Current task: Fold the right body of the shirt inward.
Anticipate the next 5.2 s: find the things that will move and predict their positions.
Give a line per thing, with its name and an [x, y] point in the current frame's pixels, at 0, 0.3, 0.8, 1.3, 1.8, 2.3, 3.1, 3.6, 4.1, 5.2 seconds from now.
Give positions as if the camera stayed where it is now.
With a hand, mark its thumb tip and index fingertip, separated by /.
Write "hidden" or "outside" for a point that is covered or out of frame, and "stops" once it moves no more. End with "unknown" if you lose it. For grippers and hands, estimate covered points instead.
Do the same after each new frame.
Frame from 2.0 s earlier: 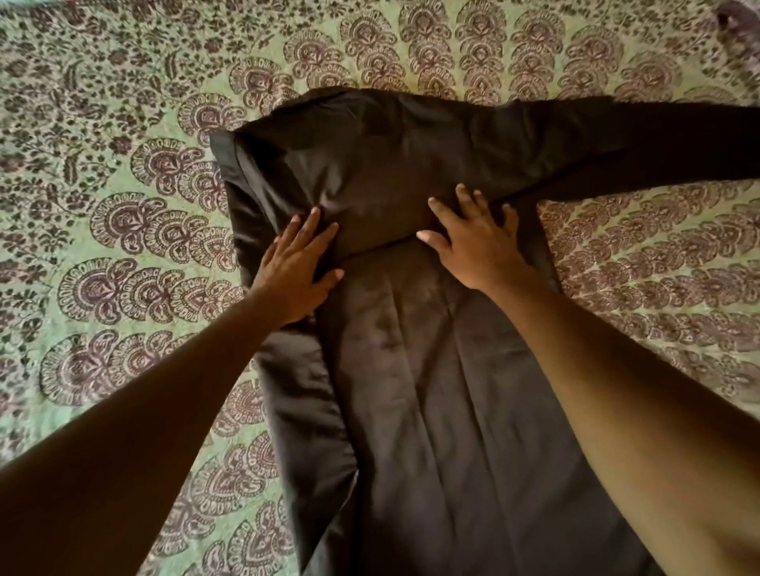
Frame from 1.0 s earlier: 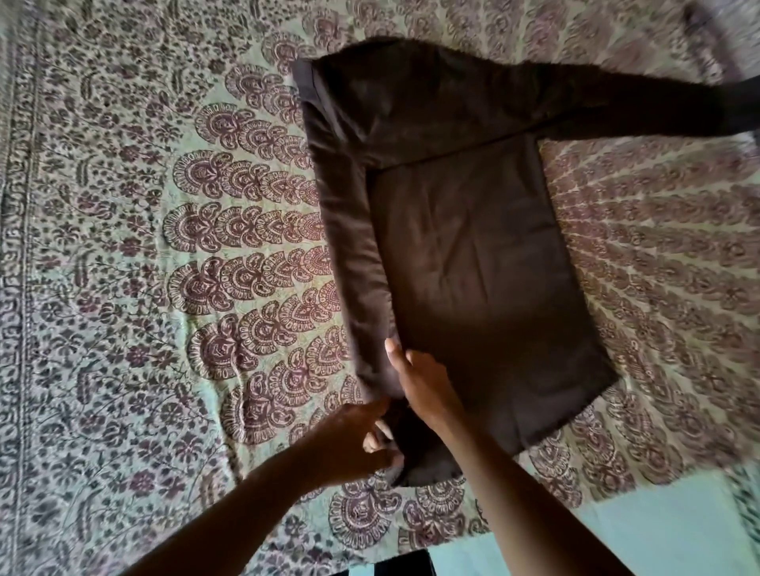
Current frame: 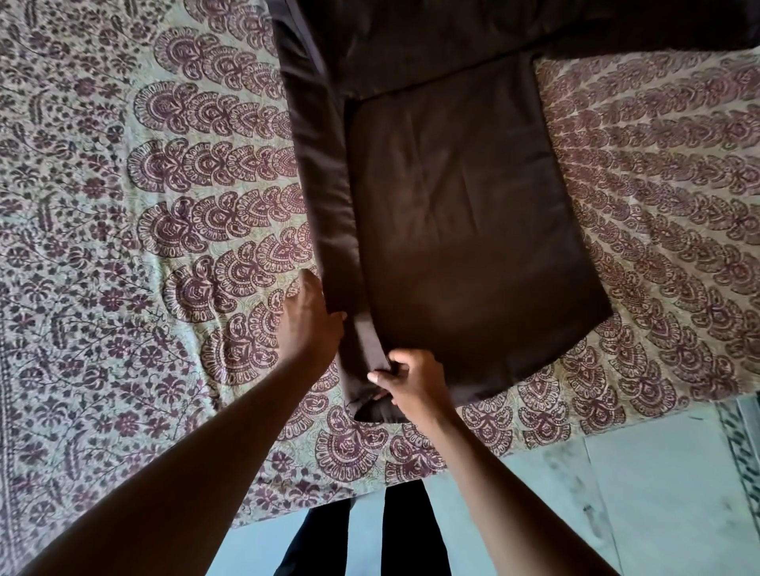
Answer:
dark brown long-sleeved shirt: [437, 164] [436, 163] [433, 163] [422, 163] [422, 160] [424, 161] [423, 150] [422, 142] [420, 129] [428, 139]
left hand: [344, 314]/[319, 288] [343, 322]/[324, 276] [367, 391]/[366, 326] [310, 247]/[295, 195] [343, 330]/[331, 242] [356, 405]/[334, 319] [350, 261]/[318, 194] [337, 187]/[322, 157] [323, 115]/[316, 76] [350, 120]/[327, 76]
right hand: [368, 373]/[396, 382] [380, 373]/[389, 374] [385, 355]/[405, 338] [334, 231]/[327, 195] [359, 342]/[364, 297] [379, 353]/[373, 319] [339, 191]/[319, 173] [316, 104]/[306, 84] [318, 22]/outside [461, 20]/outside

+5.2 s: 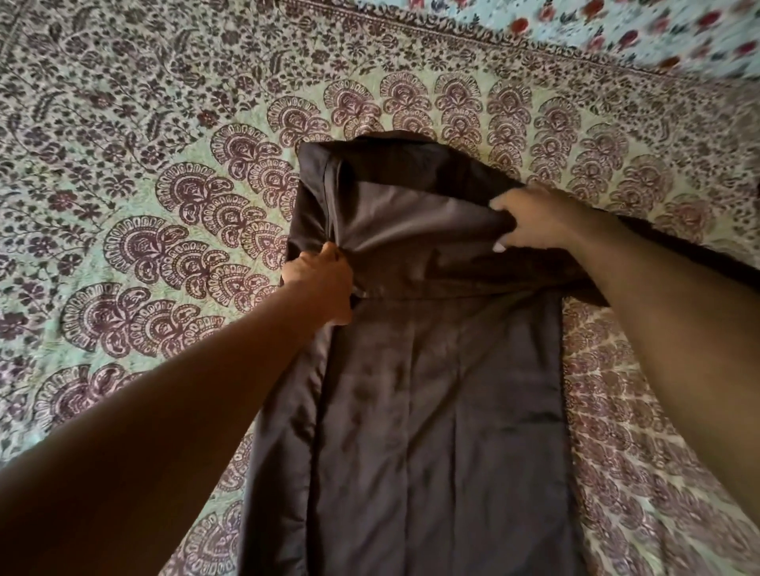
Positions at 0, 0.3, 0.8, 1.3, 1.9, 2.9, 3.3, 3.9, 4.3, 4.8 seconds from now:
dark brown long-sleeved shirt: [427, 362] [422, 368] [433, 387] [428, 400] [434, 442] [421, 441] [416, 426] [418, 409] [422, 385] [421, 372]
left hand: [344, 321]/[335, 259] [363, 308]/[345, 258] [447, 320]/[438, 300] [378, 365]/[398, 314] [385, 470]/[370, 408] outside/[280, 488] outside/[278, 486] [293, 494]/[280, 422] [320, 282]/[310, 224] [329, 212]/[323, 171]
right hand: [494, 249]/[493, 217] [552, 253]/[554, 244] [452, 403]/[450, 373] [527, 379]/[512, 361] outside/[393, 574] [360, 549]/[373, 566] outside [369, 448]/[403, 442] [380, 307]/[391, 306] [402, 313]/[404, 315]

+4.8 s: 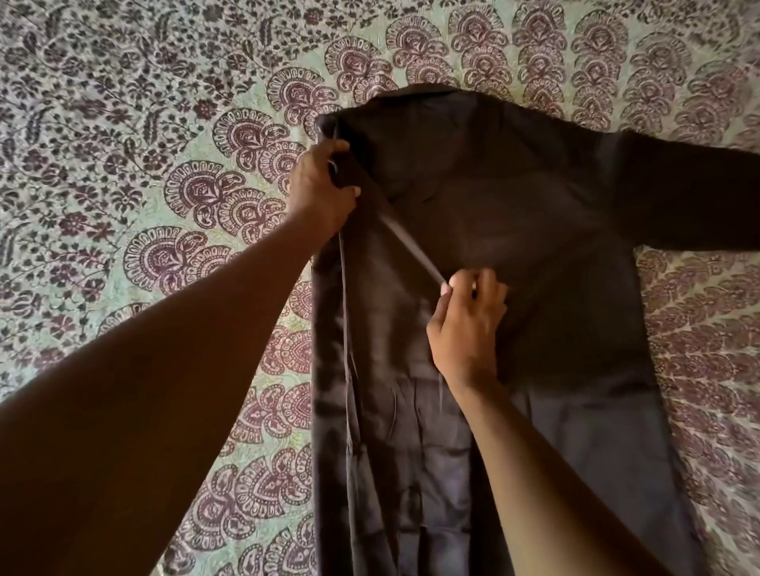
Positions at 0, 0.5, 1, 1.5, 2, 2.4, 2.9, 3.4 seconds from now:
dark brown long-sleeved shirt: [484, 354] [485, 348] [482, 358] [481, 369] [487, 388] [477, 398] stops
left hand: [353, 189]/[340, 143] [350, 197]/[345, 151] [382, 359]/[371, 285] [380, 434]/[380, 386] [377, 497]/[353, 426] [397, 570]/[398, 495] [439, 560]/[440, 479] outside/[421, 554]
right hand: [452, 291]/[454, 293] [452, 289]/[457, 274] [404, 368]/[419, 325] [427, 489]/[427, 446] [386, 416]/[371, 365] [376, 376]/[359, 311] [381, 414]/[359, 364] [376, 394]/[369, 337]

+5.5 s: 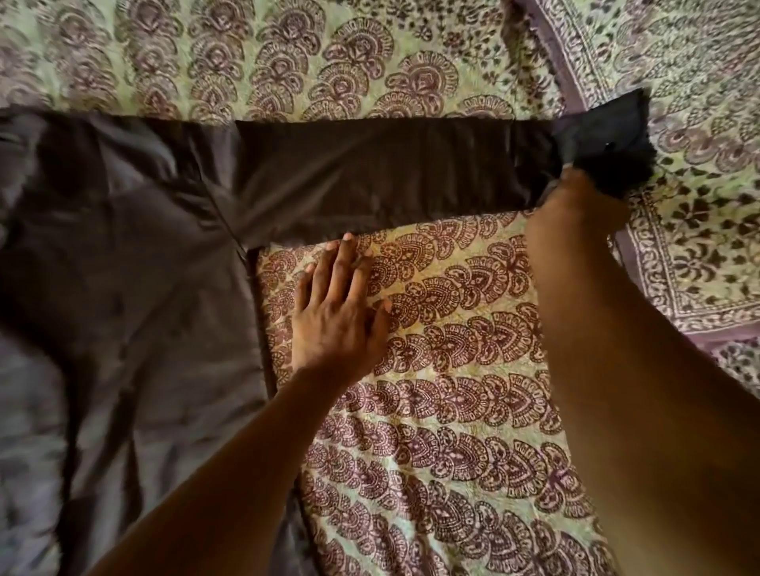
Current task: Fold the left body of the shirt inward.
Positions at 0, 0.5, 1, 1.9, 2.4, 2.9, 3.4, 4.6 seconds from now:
dark brown long-sleeved shirt: hidden [55, 406] [5, 459] outside [46, 401] [6, 417] outside outside

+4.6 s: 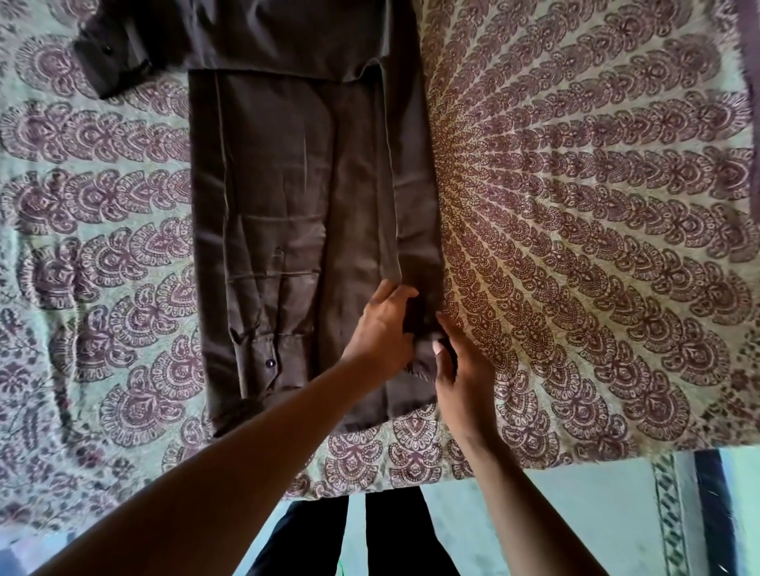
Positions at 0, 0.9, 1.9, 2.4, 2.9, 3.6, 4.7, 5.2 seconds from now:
left hand: [402, 338]/[412, 295] [392, 339]/[396, 297] [407, 182]/[418, 143] [404, 240]/[391, 194] [404, 265]/[398, 212] [403, 266]/[390, 213] [421, 271]/[420, 218] [395, 360]/[384, 281]
right hand: [438, 343]/[441, 312] [429, 353]/[440, 316] [412, 253]/[415, 223] [422, 197]/[408, 164] [410, 188]/[390, 151] [431, 272]/[425, 229] [433, 393]/[425, 351] [395, 215]/[385, 165]

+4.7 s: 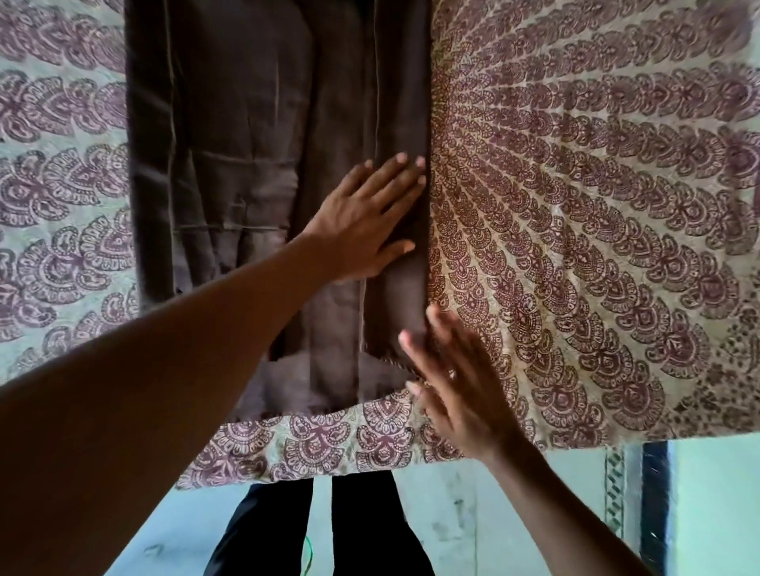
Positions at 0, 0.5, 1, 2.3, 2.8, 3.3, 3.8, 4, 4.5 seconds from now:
dark brown long-sleeved shirt: [279, 83] [279, 83] [279, 83] [299, 60] [288, 63] [295, 66] [294, 104] [295, 113] [292, 93]
left hand: [408, 238]/[412, 176] [371, 337]/[365, 247] [369, 239]/[359, 178] outside outside [424, 102]/[425, 85] [369, 218]/[392, 182] [372, 109]/[384, 107] outside
right hand: [411, 375]/[406, 329] [383, 169]/[376, 107] [358, 123]/[383, 67] outside outside outside/[423, 12] [406, 98]/[414, 99] [413, 78]/[417, 80] outside

